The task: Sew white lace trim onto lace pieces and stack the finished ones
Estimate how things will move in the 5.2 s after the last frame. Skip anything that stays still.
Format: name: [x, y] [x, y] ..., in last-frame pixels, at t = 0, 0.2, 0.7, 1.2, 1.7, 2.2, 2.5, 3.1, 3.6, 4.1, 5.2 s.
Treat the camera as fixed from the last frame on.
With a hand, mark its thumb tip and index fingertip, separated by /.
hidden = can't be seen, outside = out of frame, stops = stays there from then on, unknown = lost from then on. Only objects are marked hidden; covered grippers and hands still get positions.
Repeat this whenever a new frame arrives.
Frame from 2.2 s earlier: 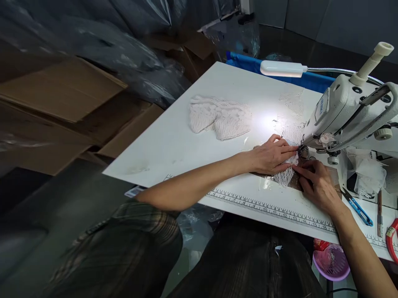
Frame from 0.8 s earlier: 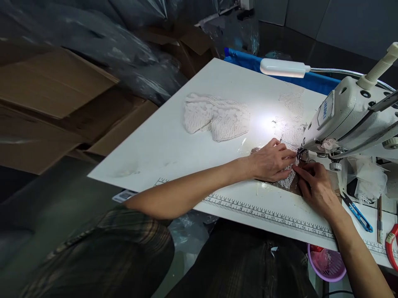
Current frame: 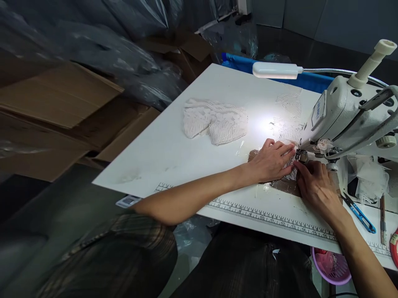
white lace piece: [289, 168] [289, 167] [292, 164] [291, 165] [292, 163] [290, 164] [293, 163] [293, 161] [292, 159] stops
left hand: [293, 164]/[294, 152] [294, 163]/[295, 151] [288, 174]/[287, 174] [291, 172]/[289, 171] [289, 170]/[289, 173] [290, 159]/[292, 161] [292, 167]/[291, 170] [291, 168]/[290, 171] [290, 172]/[288, 174] [292, 168]/[287, 171] [292, 173]/[285, 176]
right hand: [300, 175]/[293, 162] [302, 175]/[295, 162] [310, 172]/[303, 163] [296, 173]/[293, 174] [296, 173]/[291, 173] [302, 174]/[294, 166] [297, 180]/[287, 171] [309, 167]/[299, 160] [305, 172]/[293, 164] [307, 171]/[296, 163] [304, 176]/[292, 169]

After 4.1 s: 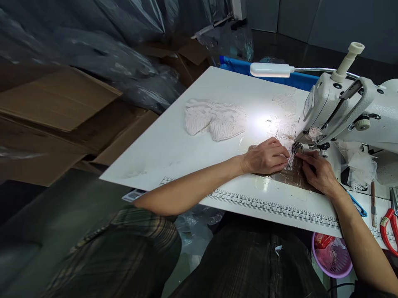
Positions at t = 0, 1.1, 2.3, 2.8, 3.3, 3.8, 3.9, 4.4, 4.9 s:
white lace piece: [289, 153] [288, 152] [285, 140] [284, 136] [282, 135] [283, 132] [284, 130] [285, 136] [284, 137]
left hand: [288, 160]/[284, 164] [288, 165]/[282, 169] [284, 169]/[285, 161] [285, 168]/[288, 156] [286, 168]/[290, 153] [286, 160]/[292, 144] [287, 153]/[293, 137] [292, 129]/[293, 118] [236, 119]/[231, 121]
right hand: [303, 164]/[292, 156] [299, 168]/[288, 162] [298, 166]/[289, 156] [298, 165]/[290, 154] [311, 148]/[307, 158] [300, 171]/[301, 156] [300, 173]/[300, 156] [299, 174]/[298, 159] [300, 174]/[298, 160]

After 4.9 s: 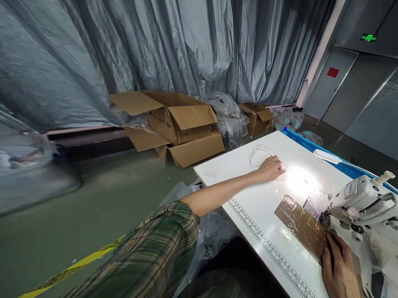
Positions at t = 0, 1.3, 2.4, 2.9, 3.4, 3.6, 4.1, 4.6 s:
white lace piece: [281, 170] [315, 238] [301, 225] [309, 226] [310, 218] stops
bundle of white mesh and lace scraps: [381, 258] [381, 258] [381, 258] [382, 261] outside outside outside [371, 264]
left hand: [284, 171]/[279, 171] [312, 220]/[309, 216] [308, 224]/[308, 207] [324, 243]/[335, 237] outside outside [381, 245]/[375, 244] [366, 244]/[367, 245]
right hand: [325, 249]/[324, 233] [333, 257]/[333, 262] [333, 236]/[330, 230] [367, 259]/[363, 260] outside outside outside [382, 244]/[379, 242]

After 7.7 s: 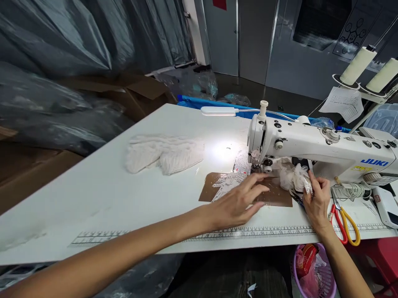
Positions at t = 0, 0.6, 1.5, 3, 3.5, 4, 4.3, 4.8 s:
white lace piece: [229, 185] [229, 191] [236, 192] [237, 192] stops
bundle of white mesh and lace scraps: [296, 178] [307, 174] stops
left hand: [262, 203]/[270, 193] [222, 175]/[228, 173] [228, 204]/[228, 206] [235, 211]/[237, 204] [233, 206]/[233, 206] [231, 202]/[234, 204] [232, 202]/[232, 204] [233, 205]/[235, 206]
right hand: [308, 184]/[308, 169] [279, 187]/[277, 179] [254, 190]/[244, 182] [253, 187]/[245, 176] [255, 190]/[244, 185] [255, 189]/[243, 181] [253, 191]/[242, 184] [256, 192]/[245, 186]

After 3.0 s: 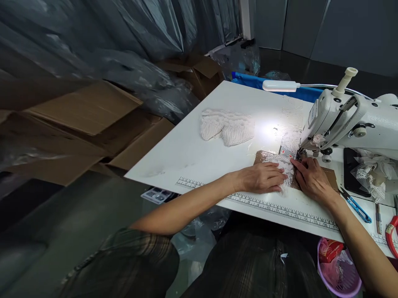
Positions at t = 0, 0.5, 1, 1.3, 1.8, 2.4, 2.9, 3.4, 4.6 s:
left hand: [282, 189]/[283, 183] [280, 184]/[279, 184] [278, 180]/[280, 182] [279, 180]/[277, 182] [280, 184]/[281, 185] [281, 183]/[280, 185] [282, 171]/[283, 165] [275, 183]/[273, 181] [289, 178]/[289, 165]
right hand: [297, 170]/[290, 159] [300, 174]/[289, 166] [300, 174]/[289, 163] [298, 175]/[287, 165] [301, 176]/[290, 168] [298, 181]/[286, 175] stops

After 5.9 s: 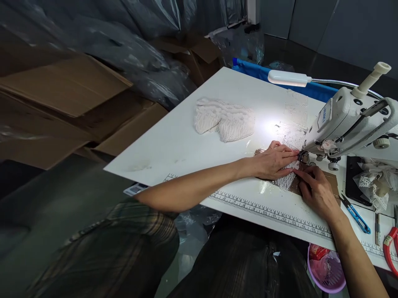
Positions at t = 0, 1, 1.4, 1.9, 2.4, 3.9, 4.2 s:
white lace piece: [287, 171] [287, 170] [290, 168] [291, 165] [290, 159] [294, 162] [294, 160]
left hand: [293, 169]/[299, 160] [293, 169]/[295, 166] [294, 168]/[296, 159] [296, 162]/[299, 152] [295, 146]/[297, 141] [292, 171]/[289, 173] [291, 173]/[287, 174]
right hand: [302, 179]/[291, 170] [302, 179]/[293, 169] [302, 175]/[293, 163] [303, 176]/[296, 163] [313, 176]/[305, 168] [298, 184]/[288, 178] [309, 173]/[301, 161]

